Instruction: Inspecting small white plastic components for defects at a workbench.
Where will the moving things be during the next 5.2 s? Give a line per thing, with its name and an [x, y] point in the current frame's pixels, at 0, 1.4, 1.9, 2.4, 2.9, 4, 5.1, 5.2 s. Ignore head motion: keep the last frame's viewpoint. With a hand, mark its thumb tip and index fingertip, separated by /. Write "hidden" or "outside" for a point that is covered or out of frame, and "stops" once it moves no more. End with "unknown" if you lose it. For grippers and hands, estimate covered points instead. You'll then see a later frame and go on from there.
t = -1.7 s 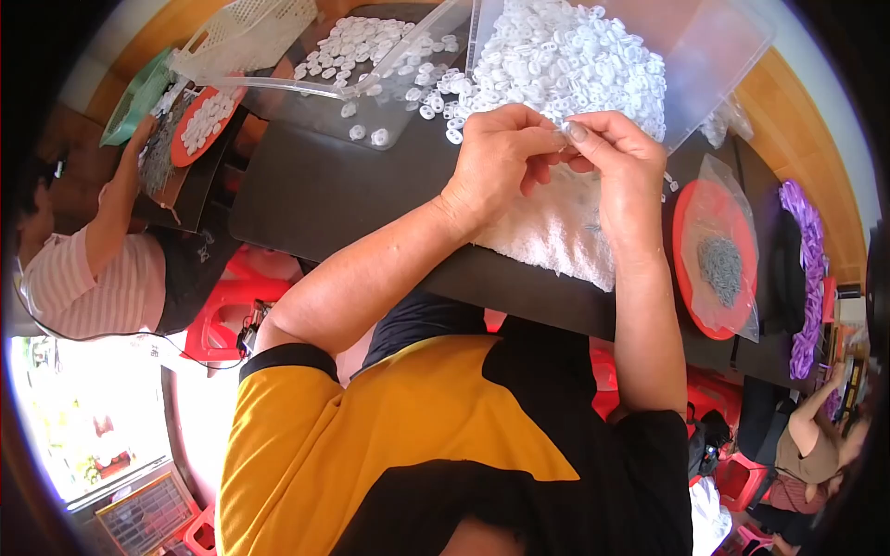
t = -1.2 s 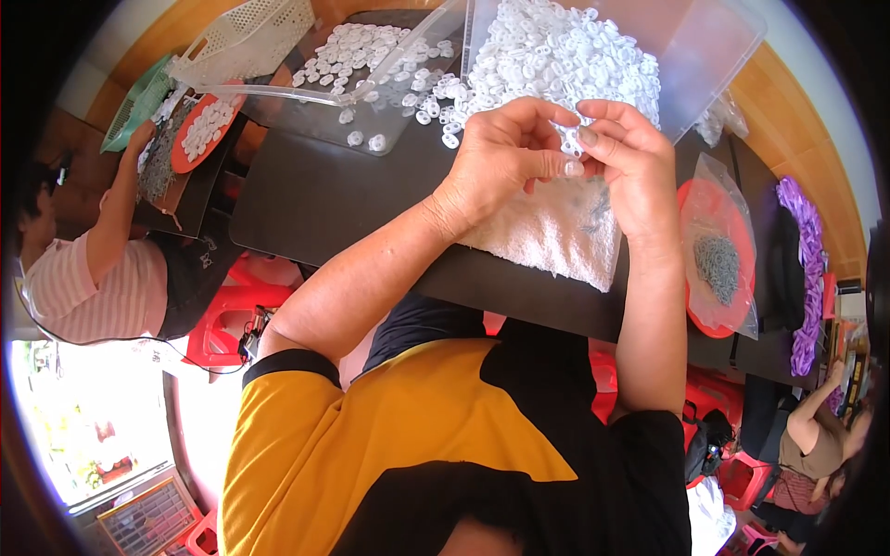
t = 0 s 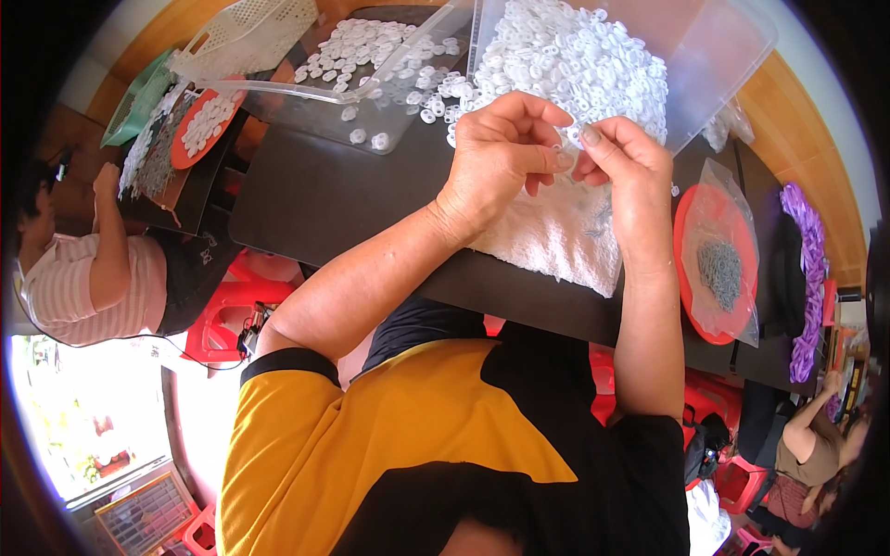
small white plastic cord lock: [574, 136] [574, 145] [571, 154] [574, 154] [578, 155] [573, 156] stops
left hand: [562, 157]/[563, 125] [582, 170]/[574, 129] [582, 181]/[565, 147] [585, 181]/[571, 150] [584, 182]/[573, 146] [584, 186]/[574, 146] [589, 189]/[567, 151] [586, 189]/[564, 153]
right hand: [587, 128]/[582, 144] [588, 133]/[582, 149] [584, 140]/[575, 159] [591, 137]/[576, 153] [592, 137]/[582, 155] [591, 138]/[579, 159] [588, 149]/[580, 167] [586, 150]/[580, 169]

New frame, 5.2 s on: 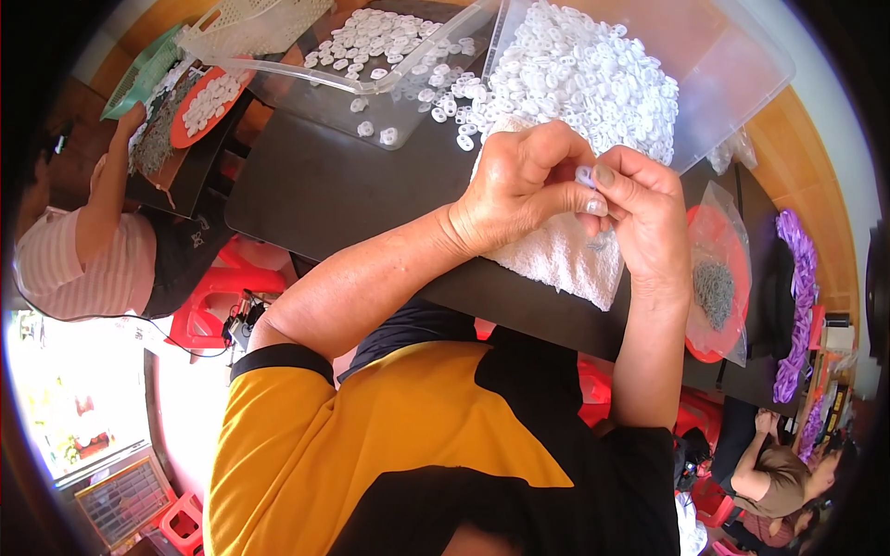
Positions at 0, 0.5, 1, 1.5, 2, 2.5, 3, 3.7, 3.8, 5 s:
small white plastic cord lock: [585, 177] [587, 158] [601, 146] hidden hidden hidden hidden hidden hidden hidden
small white plastic insert: hidden hidden hidden hidden [600, 197] [604, 191] [573, 154] [603, 153] [602, 153] [584, 146]
left hand: [596, 203]/[578, 166] [604, 191]/[591, 157] [596, 162]/[581, 136] [555, 140]/[556, 138] [554, 157]/[548, 149] [576, 172]/[572, 168] [562, 137]/[564, 152] [543, 183]/[542, 175] [550, 180]/[550, 172] [573, 141]/[575, 148]
right hand: [601, 166]/[592, 183] [612, 145]/[590, 165] [618, 144]/[607, 151] outside [610, 192]/[607, 185] [615, 189]/[615, 187] [584, 156]/[582, 146] [604, 153]/[602, 147] [602, 153]/[600, 148] [593, 149]/[593, 145]

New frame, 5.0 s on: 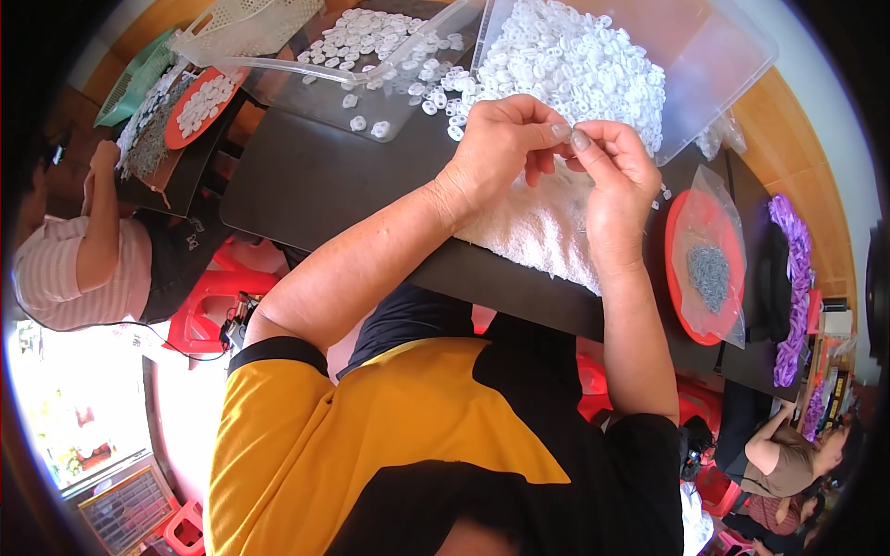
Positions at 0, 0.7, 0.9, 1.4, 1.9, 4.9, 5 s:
left hand: [561, 128]/[563, 135] [560, 131]/[563, 130] [558, 131]/[559, 128] [555, 138]/[557, 131] [555, 134]/[556, 132] [514, 88]/[517, 96] [515, 87]/[519, 96]
right hand: [581, 135]/[580, 131] [576, 141]/[576, 140] [578, 139]/[578, 137] [575, 143]/[576, 140] [574, 144]/[575, 140] [544, 150]/[542, 145] [543, 151]/[536, 147]

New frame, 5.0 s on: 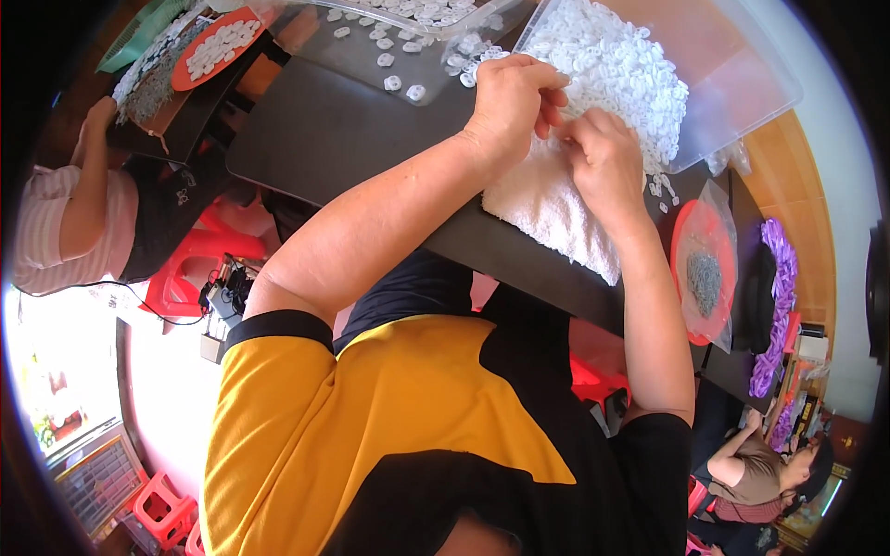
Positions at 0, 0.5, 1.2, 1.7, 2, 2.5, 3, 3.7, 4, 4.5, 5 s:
small white plastic cord lock shell: hidden hidden hidden [610, 114] [610, 121] [612, 122] [606, 124] [587, 129] [581, 130] [577, 129] [607, 121]
left hand: [561, 78]/[561, 87] [557, 73]/[560, 83] [555, 78]/[558, 88] [571, 97]/[569, 105] [582, 114]/[577, 120] [584, 122]/[580, 128] [574, 117]/[569, 123] [579, 126]/[570, 132] [574, 127]/[567, 133] [571, 126]/[564, 133] [574, 114]/[566, 120]
right hand: [572, 143]/[565, 138] [566, 141]/[563, 134] [573, 163]/[573, 160] [615, 113]/[607, 109] [617, 121]/[603, 118] [617, 121]/[609, 118] [609, 127]/[608, 121] [600, 139]/[593, 126] [588, 139]/[582, 130] [583, 134]/[578, 132] [610, 125]/[606, 117]

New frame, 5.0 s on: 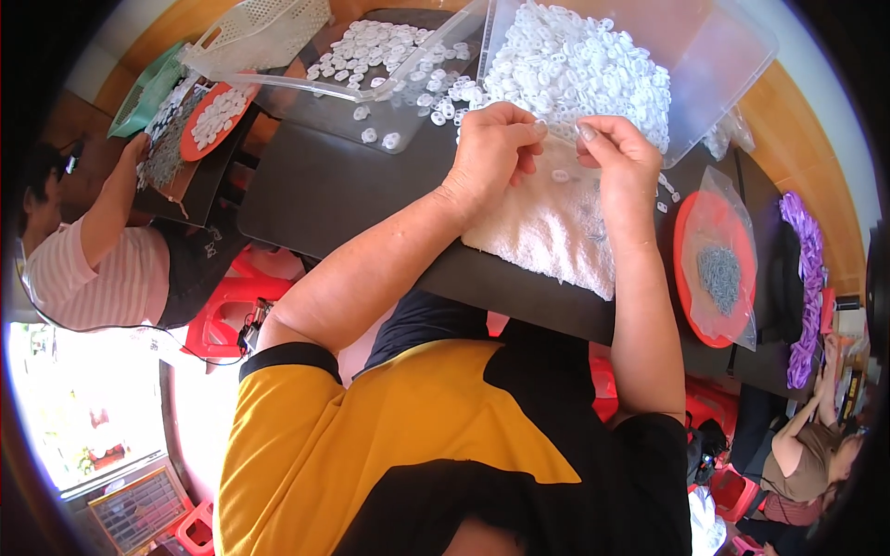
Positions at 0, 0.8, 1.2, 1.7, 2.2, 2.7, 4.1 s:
small white plastic cord lock shell: [580, 128] [572, 124] [560, 127] [572, 143] [568, 146] [569, 136] [566, 154]
left hand: [543, 129]/[538, 136] [550, 131]/[546, 136] [552, 132]/[547, 135] [581, 167]/[579, 135] [581, 174]/[571, 138] [570, 156]/[571, 124] [581, 174]/[565, 153]
right hand: [584, 131]/[579, 124] [581, 134]/[575, 113] [570, 138]/[564, 116] [594, 137]/[586, 102] [585, 132]/[571, 155] [581, 136]/[572, 151] [581, 145]/[568, 163]

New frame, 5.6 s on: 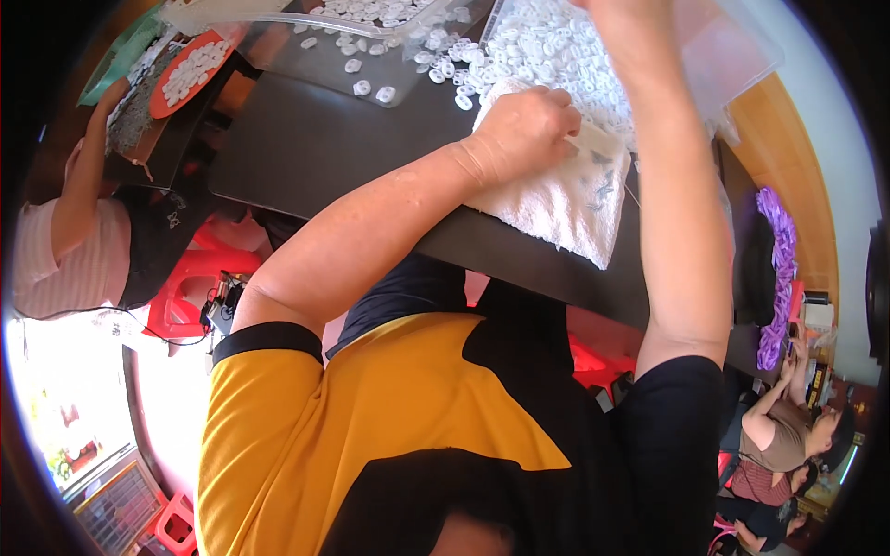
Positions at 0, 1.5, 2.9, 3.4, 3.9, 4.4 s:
small white plastic insert: hidden [582, 104] [563, 111] hidden hidden hidden
left hand: [568, 145]/[565, 134] [570, 96]/[572, 110] [553, 104]/[554, 114] [511, 91]/[508, 85] [555, 100]/[578, 84] [560, 92]/[575, 86]
right hand: outside [591, 106]/[586, 102] [577, 125]/[576, 114] [545, 136]/[548, 132] [534, 154]/[535, 150] [535, 155]/[535, 151]

